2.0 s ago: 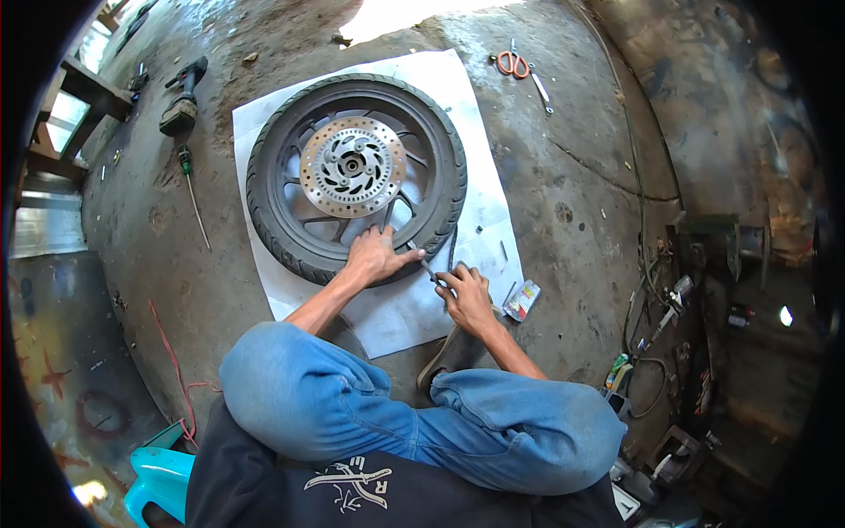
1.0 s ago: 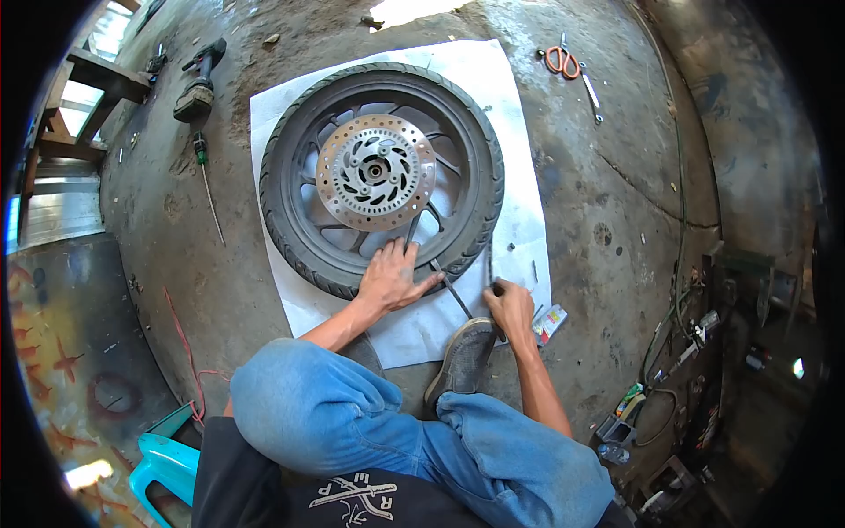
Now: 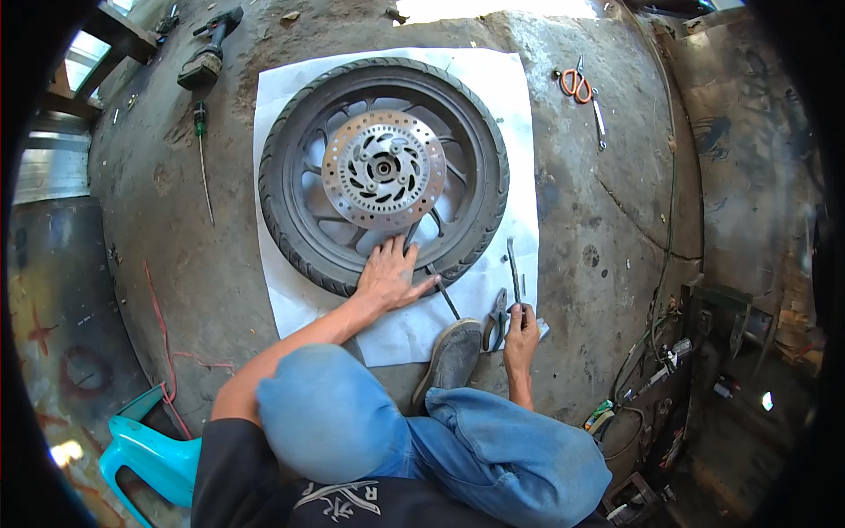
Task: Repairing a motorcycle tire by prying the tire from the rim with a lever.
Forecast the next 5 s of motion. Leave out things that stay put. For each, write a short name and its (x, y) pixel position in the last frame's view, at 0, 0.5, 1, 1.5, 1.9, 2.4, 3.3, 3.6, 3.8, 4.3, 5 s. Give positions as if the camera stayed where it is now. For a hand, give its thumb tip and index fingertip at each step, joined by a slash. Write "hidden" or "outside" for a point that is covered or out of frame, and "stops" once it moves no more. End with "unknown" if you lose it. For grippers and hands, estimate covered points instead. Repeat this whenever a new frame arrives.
flat-tipped steel tire lever: (515, 275) (475, 279) (469, 272) (464, 276) (464, 259) (495, 255) (480, 256) (476, 254) (481, 248) (491, 259) (469, 273)
left hand: (436, 281)/(413, 245) (449, 275)/(429, 233) (448, 279)/(427, 247) (449, 283)/(431, 253) (438, 279)/(431, 251) (453, 270)/(432, 231) (457, 271)/(436, 236) (451, 276)/(435, 242) (449, 272)/(439, 236) (460, 263)/(440, 230) (459, 267)/(437, 237)
right hand: (516, 307)/(512, 310) (496, 307)/(494, 287) (484, 300)/(479, 279) (479, 307)/(474, 286) (480, 289)/(474, 277) (512, 274)/(510, 263) (503, 280)/(495, 267) (497, 289)/(490, 270) (496, 286)/(487, 268) (503, 278)/(505, 273) (477, 290)/(480, 277)

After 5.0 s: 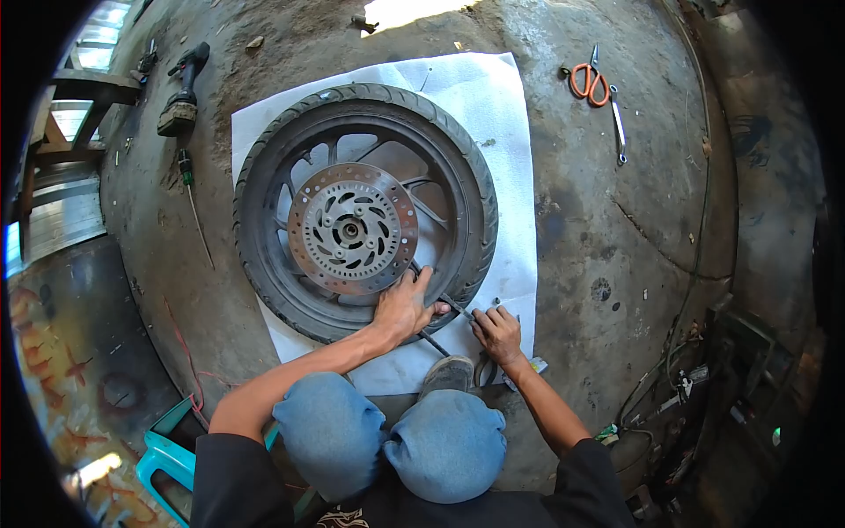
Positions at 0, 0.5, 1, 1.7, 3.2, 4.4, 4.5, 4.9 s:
dark steel tire lever: (434, 345) (434, 345) (434, 345) (434, 345) (434, 335) (458, 330) (451, 331) (420, 331)
flat-tipped steel tire lever: (461, 310) (467, 321) (419, 343) (415, 341) (423, 354) stops
left hand: (447, 308)/(426, 274) (444, 304)/(430, 259) (393, 323)/(389, 294) (427, 341)/(409, 282) (415, 327)/(393, 274) (422, 332)/(399, 286) stops
right hand: (472, 324)/(474, 312) (487, 337)/(494, 331) (433, 360)/(439, 353) (427, 352)/(430, 345) (464, 339)/(464, 338) (453, 342)/(457, 345) (448, 341)/(448, 339) (437, 344)/(447, 341)

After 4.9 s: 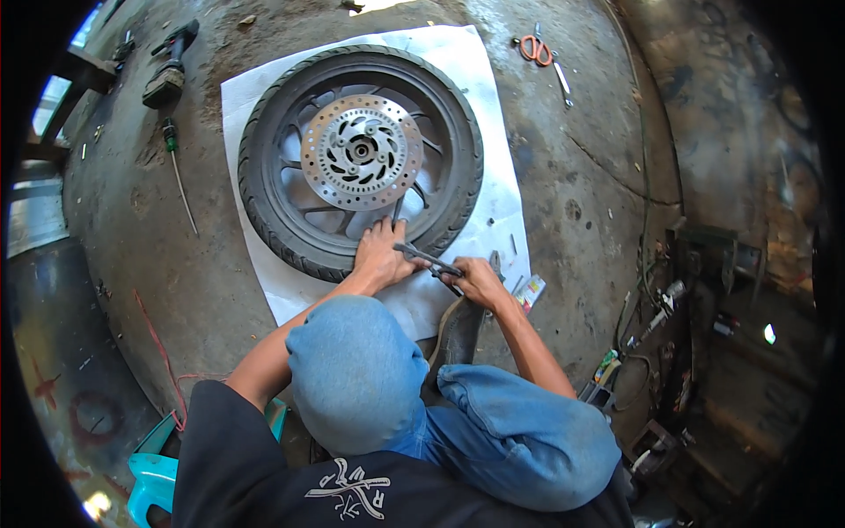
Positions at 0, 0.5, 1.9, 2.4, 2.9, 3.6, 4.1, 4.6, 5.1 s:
dark steel tire lever: (430, 259) (425, 248) (466, 236) (460, 236) (440, 221) (473, 219) (469, 209) (470, 210) (485, 200)
left hand: (424, 266)/(399, 226) (429, 260)/(402, 217) (439, 252)/(417, 224) (432, 256)/(415, 228) (426, 252)/(415, 226) (446, 238)/(420, 209) (439, 240)/(425, 212) (441, 228)/(425, 202) (447, 230)/(426, 206)
right hand: (443, 278)/(451, 277) (441, 278)/(442, 275) (483, 268)/(472, 248) (480, 275)/(469, 253) (457, 247)/(456, 246) (491, 249)/(481, 232) (487, 249)/(475, 231) (481, 225)/(482, 226) (500, 226)/(491, 212)

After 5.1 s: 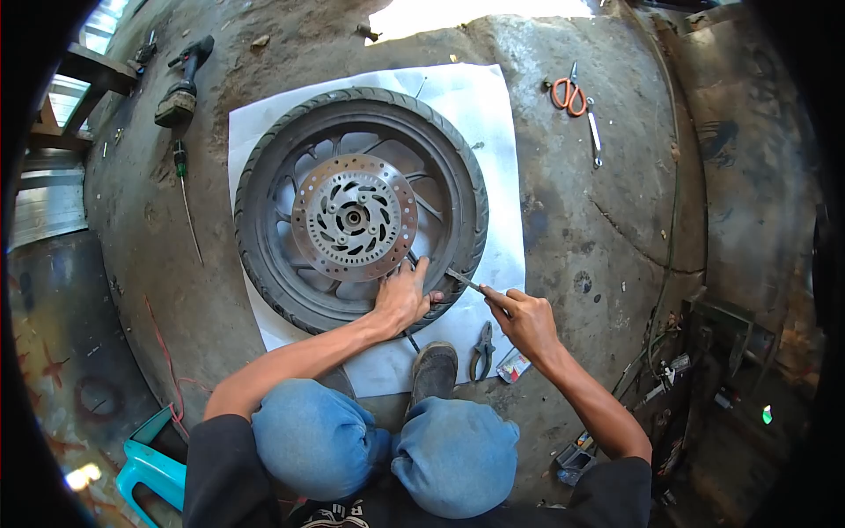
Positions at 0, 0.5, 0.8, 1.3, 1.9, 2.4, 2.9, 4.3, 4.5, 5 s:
dark steel tire lever: (473, 285) (448, 278) (458, 285) (462, 279) (460, 271) (464, 277) (483, 313) (504, 283) (504, 283) hidden
left hand: (439, 295)/(420, 266) (427, 295)/(417, 266) (434, 288)/(421, 259) (435, 290)/(420, 260) (438, 283)/(422, 255) (417, 303)/(416, 270) (394, 308)/(379, 288) (249, 225)/(248, 227) (248, 232)/(251, 235) (248, 250)/(251, 255)
right hand: (490, 305)/(483, 289) (450, 303)/(446, 286) (473, 309)/(471, 292) (466, 307)/(471, 287) (462, 296)/(469, 276) (469, 302)/(474, 294) (479, 332)/(490, 321) (487, 174)/(494, 170) (483, 136)/(487, 143) (482, 149)/(481, 164)

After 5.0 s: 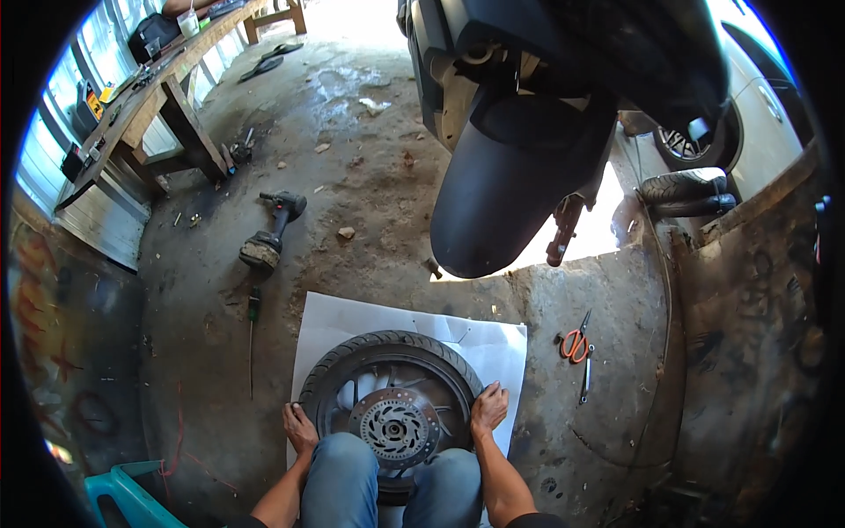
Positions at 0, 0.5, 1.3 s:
right hand: (496, 382)/(492, 390) (502, 382)/(499, 391) (441, 326)/(447, 329)

